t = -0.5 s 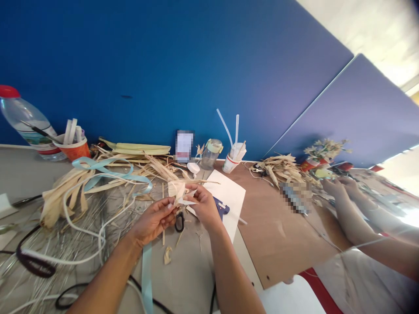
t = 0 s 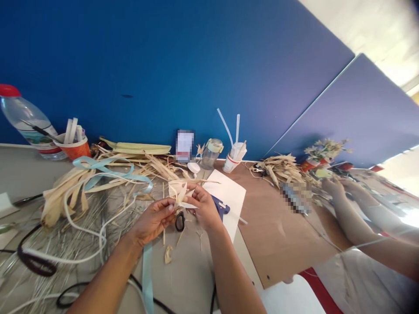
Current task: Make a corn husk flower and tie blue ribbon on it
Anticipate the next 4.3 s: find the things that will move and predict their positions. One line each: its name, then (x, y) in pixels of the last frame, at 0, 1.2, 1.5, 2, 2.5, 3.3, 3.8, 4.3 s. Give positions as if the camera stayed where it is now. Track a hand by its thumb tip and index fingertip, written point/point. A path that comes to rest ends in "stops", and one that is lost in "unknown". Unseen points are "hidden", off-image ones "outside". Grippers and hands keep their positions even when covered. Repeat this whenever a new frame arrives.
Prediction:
corn husk flower: (180, 201) (180, 199) (165, 190) (172, 195) (152, 188) (171, 195) (169, 194) (173, 204)
left hand: (177, 207)/(176, 205) (176, 203)/(176, 201) (168, 198)/(169, 196) (178, 202)/(175, 201) (165, 193)/(158, 198) (175, 200)/(171, 201) (171, 199)/(170, 200) (172, 209)/(170, 207)
right hand: (183, 198)/(183, 187) (188, 195)/(190, 196) (188, 196)/(190, 198) (178, 205)/(178, 207) (188, 202)/(187, 202) (175, 206)/(176, 206) (190, 191)/(192, 192) (192, 189)/(194, 192)

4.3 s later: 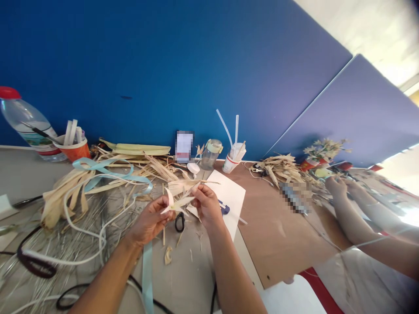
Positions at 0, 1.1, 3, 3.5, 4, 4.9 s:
right hand: (191, 190)/(193, 193) (182, 195)/(186, 200) (180, 196)/(184, 203) (179, 198)/(182, 203) (180, 195)/(183, 201) (188, 194)/(190, 197)

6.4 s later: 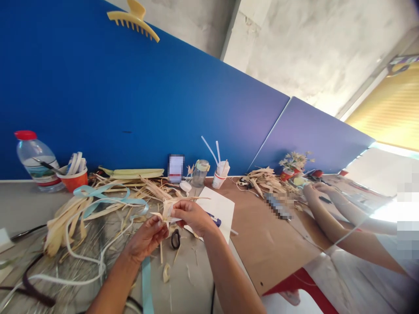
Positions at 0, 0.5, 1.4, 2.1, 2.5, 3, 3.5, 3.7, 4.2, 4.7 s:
blue hot glue gun: (215, 222) (215, 222) (215, 222) (215, 222) (215, 222) (215, 222) (211, 223) (218, 218) (216, 199) (203, 199)
left hand: (168, 224)/(159, 222) (167, 223)/(163, 223) (165, 221)/(159, 224) (166, 221)/(159, 225) (165, 225)/(159, 232) (163, 222)/(158, 227) (162, 221)/(159, 224) (161, 221)/(158, 223) (158, 223)/(153, 228) (158, 221)/(154, 224)
right hand: (169, 213)/(172, 214) (174, 210)/(178, 211) (172, 209)/(174, 213) (173, 209)/(175, 211) (172, 209)/(175, 211) (210, 211)/(209, 213) (209, 228)/(214, 232) (218, 222)/(218, 231) (218, 204)/(211, 203) (203, 214)/(195, 214)

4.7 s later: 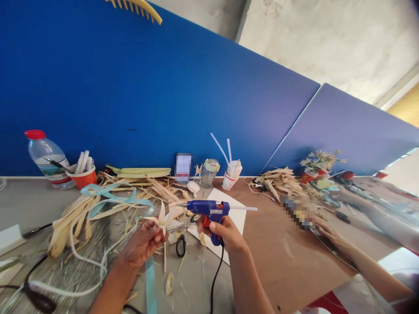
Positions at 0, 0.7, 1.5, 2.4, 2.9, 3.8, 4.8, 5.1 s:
corn husk flower: (162, 221) (168, 228) (170, 230) (173, 231) (174, 231) (174, 227) (170, 227) (166, 227)
blue hot glue gun: (209, 211) (205, 221) (204, 222) (205, 224) (204, 224) (205, 221) (223, 204) (231, 219)
left hand: (160, 228)/(156, 231) (165, 230)/(163, 235) (166, 233)/(167, 234) (169, 232)/(167, 237) (170, 233)/(166, 238) (169, 230)/(167, 231) (166, 231)/(162, 234) (161, 230)/(159, 234)
right hand: (210, 225)/(201, 223) (207, 232)/(206, 242) (204, 234)/(210, 244) (206, 235)/(208, 240) (205, 236)/(206, 238) (206, 233)/(207, 236) (225, 204)/(218, 208) (230, 214)/(230, 223)

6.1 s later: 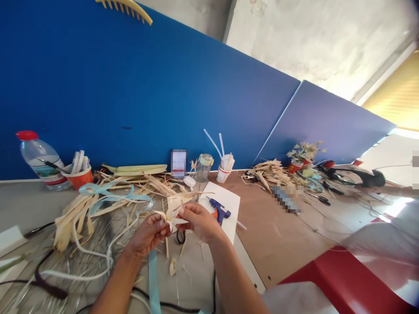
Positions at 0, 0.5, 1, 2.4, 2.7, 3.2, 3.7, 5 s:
corn husk flower: (169, 219) (163, 209) (171, 212) (173, 215) (173, 215) (173, 214) stops
left hand: (166, 222)/(164, 226) (161, 216)/(160, 217) (169, 217)/(167, 219) (171, 219)/(169, 220) (170, 219)/(169, 220) (172, 218)/(168, 218) (172, 215)/(170, 216) (173, 214)/(171, 214)
right hand: (178, 209)/(177, 216) (183, 200)/(183, 205) (182, 206)/(181, 210) (180, 207)/(181, 213) (178, 206)/(180, 212) (178, 206)/(180, 211) stops

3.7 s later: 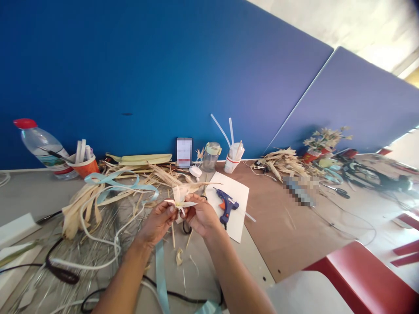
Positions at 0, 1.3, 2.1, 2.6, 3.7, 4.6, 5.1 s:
corn husk flower: (179, 205) (179, 203) (179, 203) (179, 201) (175, 197) stops
right hand: (184, 197)/(186, 200) (185, 199)/(187, 201) (190, 196)/(190, 199) (176, 207)/(180, 206) (178, 204)/(180, 202) (176, 206)/(179, 207) (177, 207)/(180, 207)

